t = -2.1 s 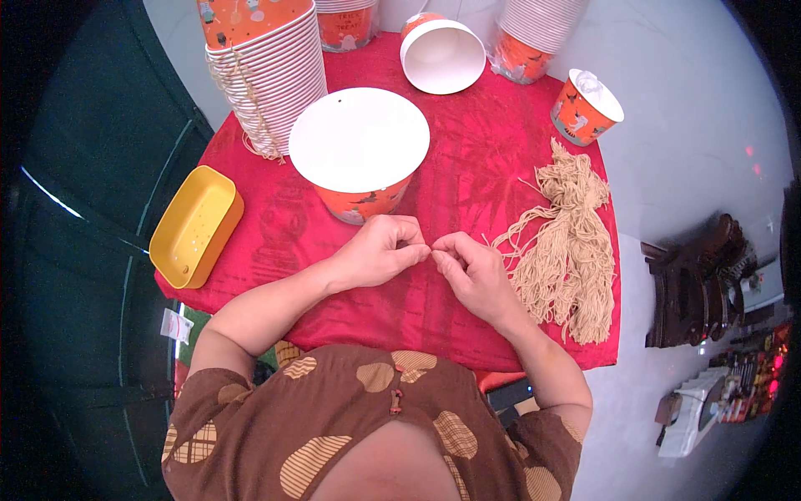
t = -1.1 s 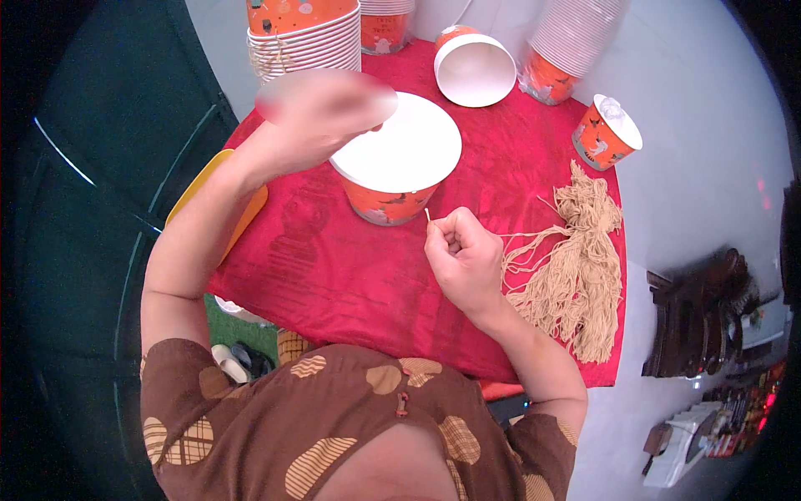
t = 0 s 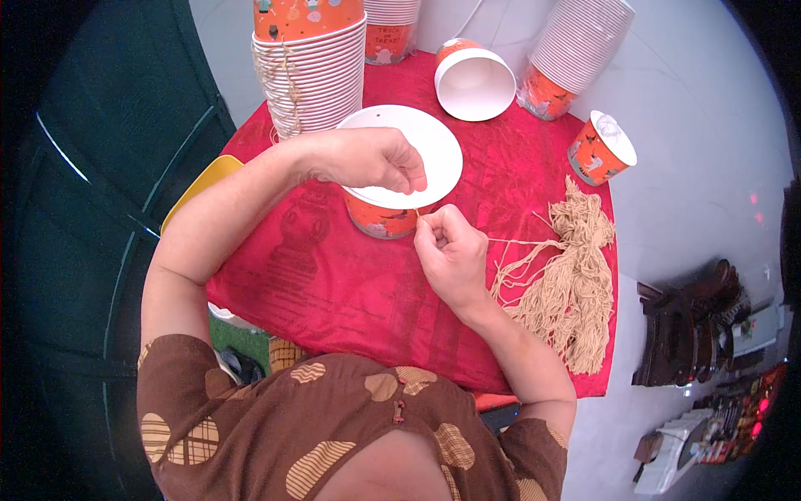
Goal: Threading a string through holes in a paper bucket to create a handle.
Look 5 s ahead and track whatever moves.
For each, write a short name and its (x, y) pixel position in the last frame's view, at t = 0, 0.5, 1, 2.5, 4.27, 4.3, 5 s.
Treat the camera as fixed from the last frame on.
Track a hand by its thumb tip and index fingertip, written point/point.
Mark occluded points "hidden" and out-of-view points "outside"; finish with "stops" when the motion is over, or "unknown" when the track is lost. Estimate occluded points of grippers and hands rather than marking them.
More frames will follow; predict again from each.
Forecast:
large orange Halloween paper bucket: (400, 170) (397, 161) (382, 167) stops
piece of tan twine: (496, 240) (494, 238) (496, 250) (493, 246) (415, 299) (415, 298) (361, 318)
left hand: (411, 191)/(418, 191) (409, 209)/(407, 212) (401, 225)/(396, 220) (416, 220)/(412, 228) (411, 241)/(415, 232) stops
right hand: (421, 222)/(427, 232) (422, 217)/(426, 228) (419, 221)/(411, 238) (427, 224)/(438, 230) (419, 242)/(422, 244) (418, 242)/(420, 244) (411, 242)/(421, 243)

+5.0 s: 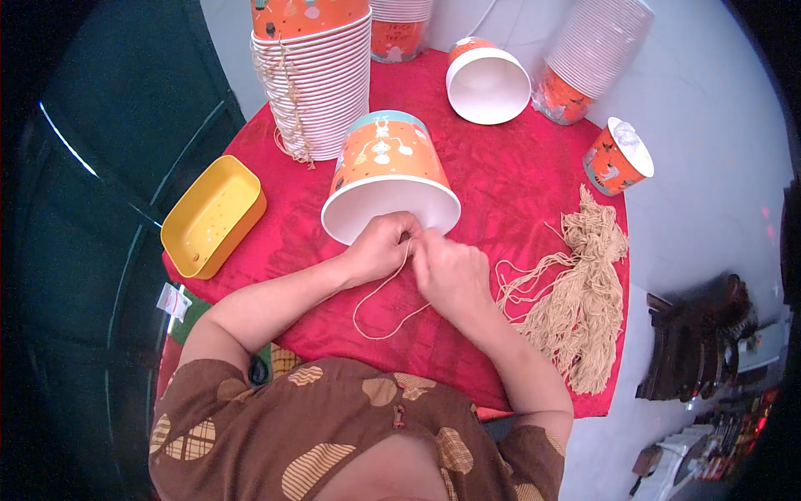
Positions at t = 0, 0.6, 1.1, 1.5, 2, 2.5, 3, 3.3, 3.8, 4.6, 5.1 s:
left hand: (420, 246)/(416, 242) (422, 244)/(418, 241) (420, 238)/(408, 234) (420, 236)/(410, 238) (423, 245)/(411, 241) (415, 228)/(409, 233) (415, 237)/(410, 236) (416, 236)/(414, 234) (416, 231)/(419, 224) (410, 233)/(409, 228) (411, 234)/(404, 229)
right hand: (416, 252)/(426, 254) (439, 233)/(435, 222) (430, 232)/(433, 228) (430, 231)/(433, 228) (430, 232)/(433, 228) (428, 237)/(429, 235) (425, 237)/(426, 231) (432, 229)/(429, 220) (432, 229)/(429, 219) (434, 230)/(427, 216) (426, 235)/(430, 230)

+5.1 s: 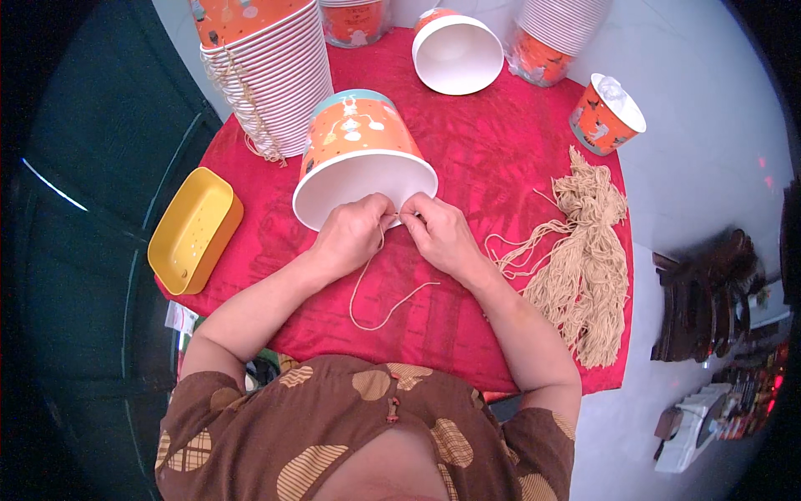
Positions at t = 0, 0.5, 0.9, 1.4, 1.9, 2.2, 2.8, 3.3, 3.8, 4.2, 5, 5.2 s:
piece of tan twine: (353, 319) (354, 318) (356, 315) (356, 312) (365, 312) (365, 312) (366, 310) (395, 281) (481, 222) (488, 219) stops
left hand: (391, 218)/(384, 214) (380, 210)/(375, 210) (378, 202)/(372, 202) (390, 207)/(386, 214) (397, 212)/(393, 213) (394, 223)/(394, 220) (397, 223)/(395, 219) (395, 216)/(391, 215) (393, 204)/(389, 212) (401, 207)/(397, 211) (396, 198)/(398, 199) (392, 197)/(398, 190)
right hand: (408, 216)/(411, 211) (408, 226)/(413, 223) (409, 239)/(411, 235) (413, 226)/(416, 224) (415, 224)/(413, 219) (419, 220)/(419, 218) (411, 216)/(414, 215) (430, 215)/(433, 217) (493, 197)/(502, 178) (416, 211)/(416, 196) (405, 217)/(410, 206) (405, 213)/(409, 207)

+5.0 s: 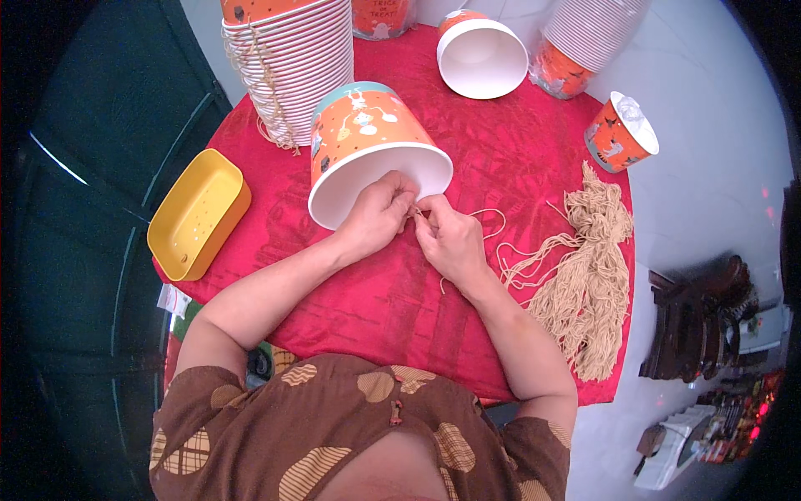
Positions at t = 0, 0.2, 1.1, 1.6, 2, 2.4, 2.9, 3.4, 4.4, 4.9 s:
left hand: (410, 198)/(412, 199) (407, 196)/(412, 190) (405, 209)/(405, 200) (408, 212)/(406, 207) (408, 208)/(406, 206) (408, 207)/(407, 207) (406, 210)/(404, 209) (411, 214)/(404, 214) (401, 216)/(397, 218) (400, 208)/(395, 208)
right hand: (418, 218)/(424, 208) (419, 214)/(423, 208) (422, 207)/(425, 208) (423, 208)/(429, 206) (424, 209)/(427, 208) (422, 212)/(423, 208) (424, 210)/(424, 207) (422, 209)/(422, 208) (431, 214)/(438, 210) (434, 220)/(443, 224)

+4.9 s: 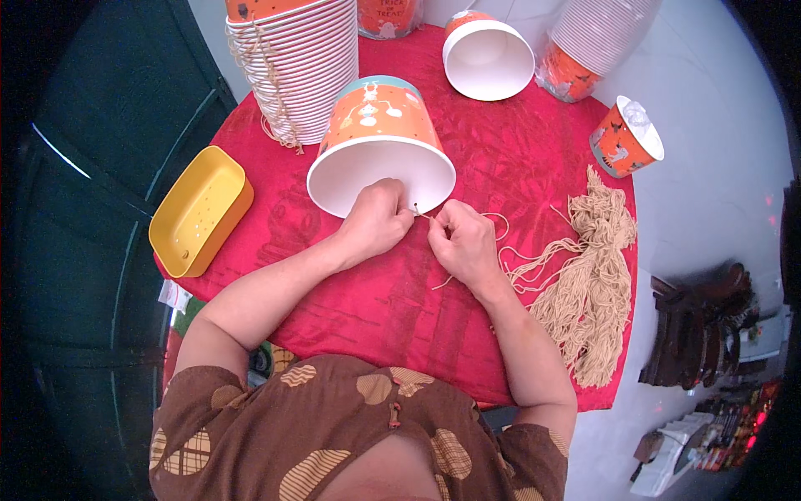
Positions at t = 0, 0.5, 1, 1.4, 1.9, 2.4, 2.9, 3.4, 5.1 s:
large orange Halloween paper bucket: (380, 143) (383, 141) (399, 143) (430, 112) (389, 109) (392, 122) (387, 130) (385, 125) (432, 148)
piece of tan twine: (506, 229) (502, 231) (502, 232) (468, 256) (462, 267) (499, 232) stops
left hand: (402, 209)/(398, 209) (403, 209)/(395, 207) (411, 226)/(403, 223) (409, 211)/(390, 239) (377, 178)/(379, 202) (381, 199)/(377, 177) (385, 207)/(377, 189) (380, 191)/(377, 217) (409, 225)/(408, 233)
right hand: (437, 221)/(446, 225) (427, 234)/(437, 238) (439, 197)/(444, 213) (480, 172)/(471, 184) (445, 191)/(448, 210) (425, 170)/(426, 164) (411, 177)/(419, 164) (438, 192)/(433, 201) (432, 215)/(424, 238)

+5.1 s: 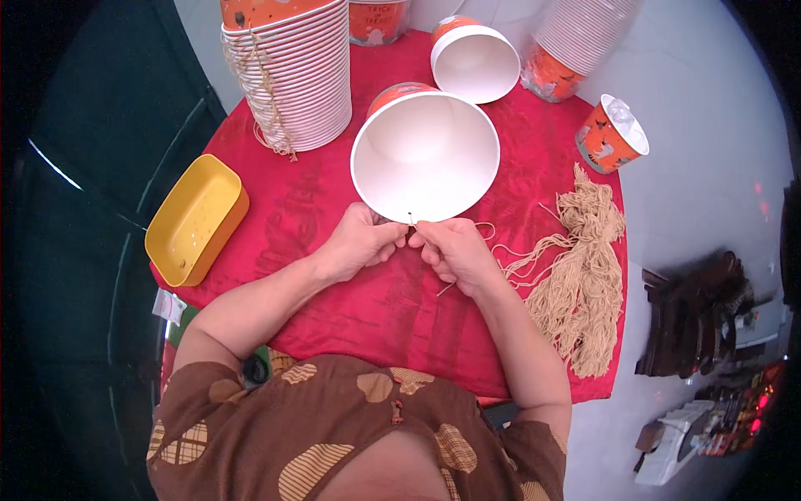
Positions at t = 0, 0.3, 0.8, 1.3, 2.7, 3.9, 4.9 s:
large orange Halloween paper bucket: (423, 153) (439, 158) (468, 168) (465, 166) (421, 135) (403, 167) (408, 174)
piece of tan twine: (491, 233) (491, 234) (444, 286) (442, 286) (442, 276) (456, 234) (500, 235)
left hand: (404, 228)/(402, 235) (402, 235)/(405, 235) (401, 239)/(397, 239) (400, 232)/(395, 233) (353, 188)/(351, 151) (400, 155)/(400, 109) (403, 164)/(406, 115)
right hand: (425, 217)/(418, 240) (427, 245)/(418, 252) (429, 243)/(422, 245) (425, 245)/(418, 254) (424, 197)/(432, 206) (488, 206)/(482, 178) (536, 277)/(531, 288)

